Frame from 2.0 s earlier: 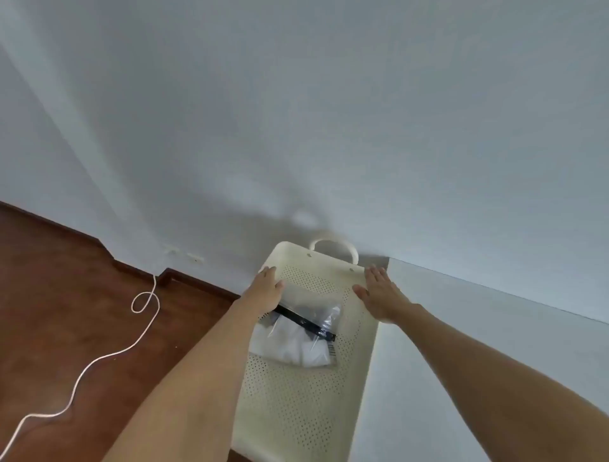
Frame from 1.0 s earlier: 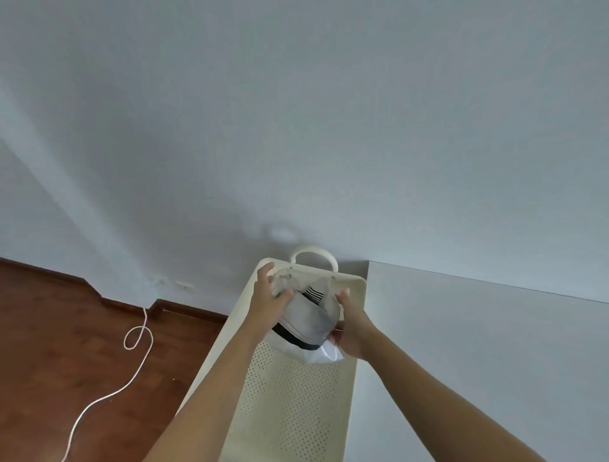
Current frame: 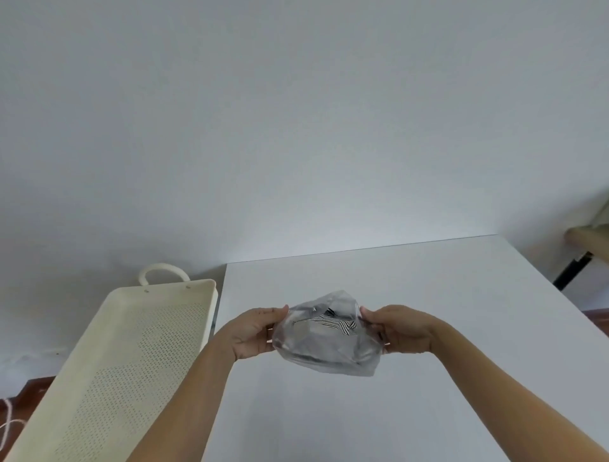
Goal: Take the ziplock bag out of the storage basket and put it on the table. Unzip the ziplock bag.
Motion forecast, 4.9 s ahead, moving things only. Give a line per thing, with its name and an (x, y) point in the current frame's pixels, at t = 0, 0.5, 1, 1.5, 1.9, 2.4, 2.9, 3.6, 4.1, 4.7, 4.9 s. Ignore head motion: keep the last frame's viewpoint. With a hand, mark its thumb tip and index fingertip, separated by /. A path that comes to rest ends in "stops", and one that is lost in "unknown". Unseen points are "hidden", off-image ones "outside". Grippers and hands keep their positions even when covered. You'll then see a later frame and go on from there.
clear ziplock bag with black seal and white contents: (327, 335) (336, 332) (326, 322) (322, 336) (334, 331) (340, 349) (343, 341) (348, 340) (344, 326) (348, 332) (341, 327)
left hand: (289, 309)/(295, 320) (302, 317)/(293, 315) (295, 302)/(292, 300) (333, 294)/(331, 301) (329, 290)/(326, 297) (327, 303)/(324, 298) (334, 291)/(328, 299) (341, 297)/(341, 294) (323, 282)/(318, 290) (334, 301)/(332, 290) (340, 296)/(336, 297)
right hand: (357, 311)/(363, 329) (372, 337)/(385, 329) (364, 315)/(371, 309) (355, 302)/(365, 316) (363, 311)/(380, 312) (351, 307)/(363, 306) (362, 307)/(367, 317) (348, 302)/(358, 306) (369, 309)/(374, 314) (357, 303)/(366, 305) (352, 296)/(360, 303)

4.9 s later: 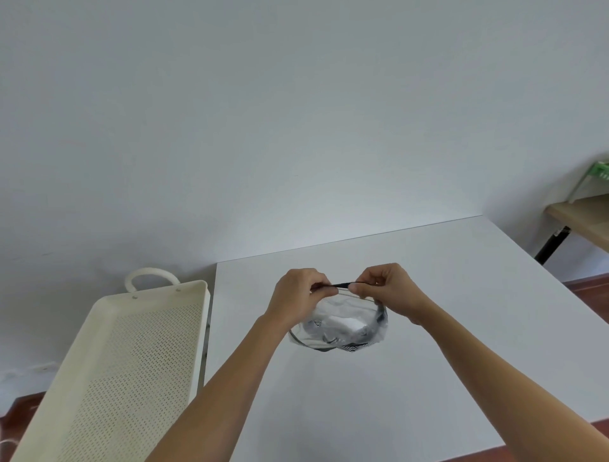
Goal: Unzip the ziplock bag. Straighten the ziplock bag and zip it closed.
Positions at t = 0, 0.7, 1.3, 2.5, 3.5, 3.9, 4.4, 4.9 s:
clear ziplock bag with black seal and white contents: (340, 320) (342, 313) (334, 334) (376, 339) (359, 292) (346, 267) (329, 246) (301, 247)
left hand: (336, 289)/(332, 290) (326, 284)/(321, 289) (334, 290)/(331, 295) (333, 295)/(334, 306) (312, 249)/(314, 260) (289, 248)/(293, 259) (306, 214)/(310, 219) (250, 209)/(257, 212)
right hand: (349, 288)/(357, 294) (365, 299)/(379, 302) (353, 300)/(364, 307) (368, 279)/(357, 276) (364, 219)/(360, 227) (374, 195)/(393, 213) (352, 162)/(343, 185) (338, 249)/(336, 231)

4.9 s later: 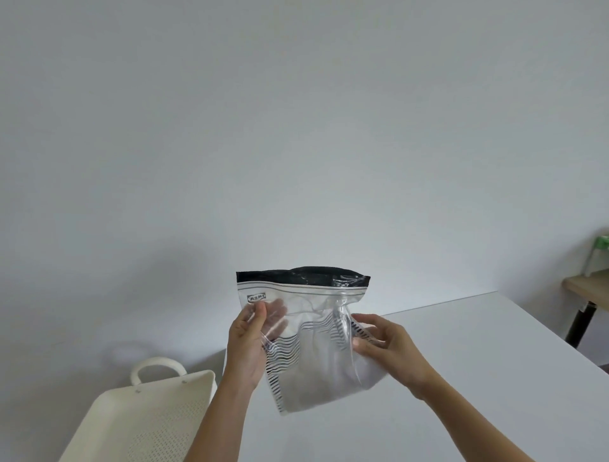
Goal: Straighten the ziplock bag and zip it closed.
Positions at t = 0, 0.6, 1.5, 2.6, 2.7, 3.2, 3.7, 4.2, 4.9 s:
clear ziplock bag with black seal and white contents: (314, 341) (310, 370) (318, 356) (330, 336) (330, 338) (331, 348) (328, 357) (328, 356) (327, 362)
left hand: (265, 303)/(270, 305) (320, 313)/(321, 286) (340, 294)/(333, 296) (268, 299)/(271, 302) (269, 299)/(271, 300) (268, 307)/(267, 310) (280, 318)/(273, 325) (284, 321)/(281, 328) (290, 327)/(281, 331)
right hand: (351, 343)/(347, 323) (334, 354)/(332, 363) (327, 335)/(328, 324) (381, 289)/(382, 292) (382, 291)/(384, 293) (379, 299)/(385, 304) (373, 309)/(378, 314) (367, 310)/(365, 314) (359, 313)/(360, 318)

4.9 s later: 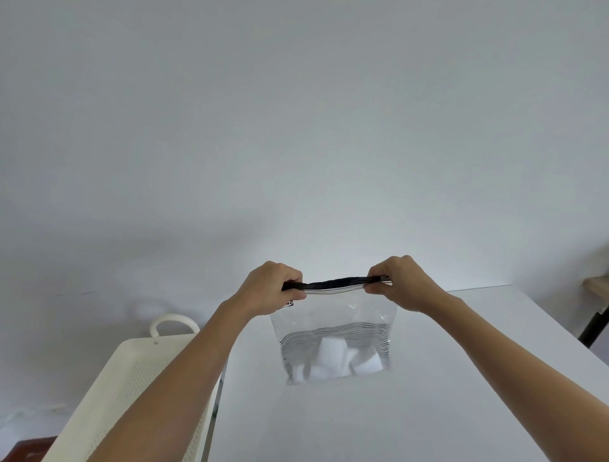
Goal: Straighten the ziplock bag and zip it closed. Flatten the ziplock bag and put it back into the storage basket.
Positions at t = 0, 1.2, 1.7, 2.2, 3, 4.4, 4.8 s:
clear ziplock bag with black seal and white contents: (334, 329) (326, 335) (326, 359) (333, 367) (332, 412) (338, 423) (338, 422)
left hand: (301, 294)/(293, 296) (308, 297)/(303, 302) (287, 333)/(285, 334) (293, 367)/(287, 356) (316, 400)/(303, 374) (332, 417)/(319, 393) (327, 407)/(312, 378)
right hand: (369, 286)/(369, 291) (364, 300)/(364, 309) (377, 336)/(382, 335) (365, 333)/(366, 339) (348, 388)/(363, 362) (347, 414)/(354, 389) (358, 407)/(356, 385)

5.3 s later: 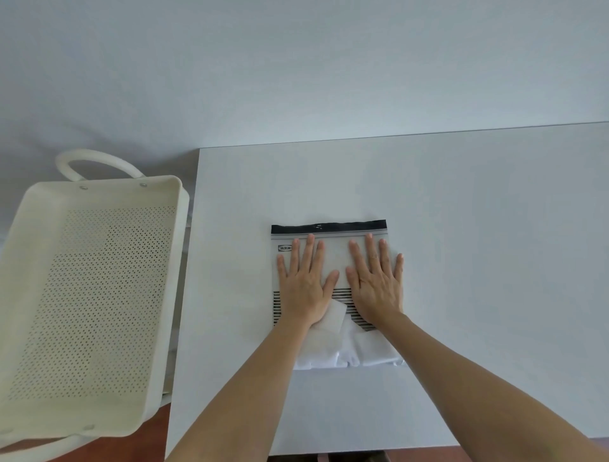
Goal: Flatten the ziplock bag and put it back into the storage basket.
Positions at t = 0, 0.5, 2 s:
clear ziplock bag with black seal and white contents: (335, 292) (334, 293) (76, 302)
left hand: (334, 270)/(317, 242) (295, 278)/(281, 254) (5, 337)/(18, 289)
right hand: (352, 266)/(357, 240) (372, 273)/(378, 249) (139, 297)/(128, 284)

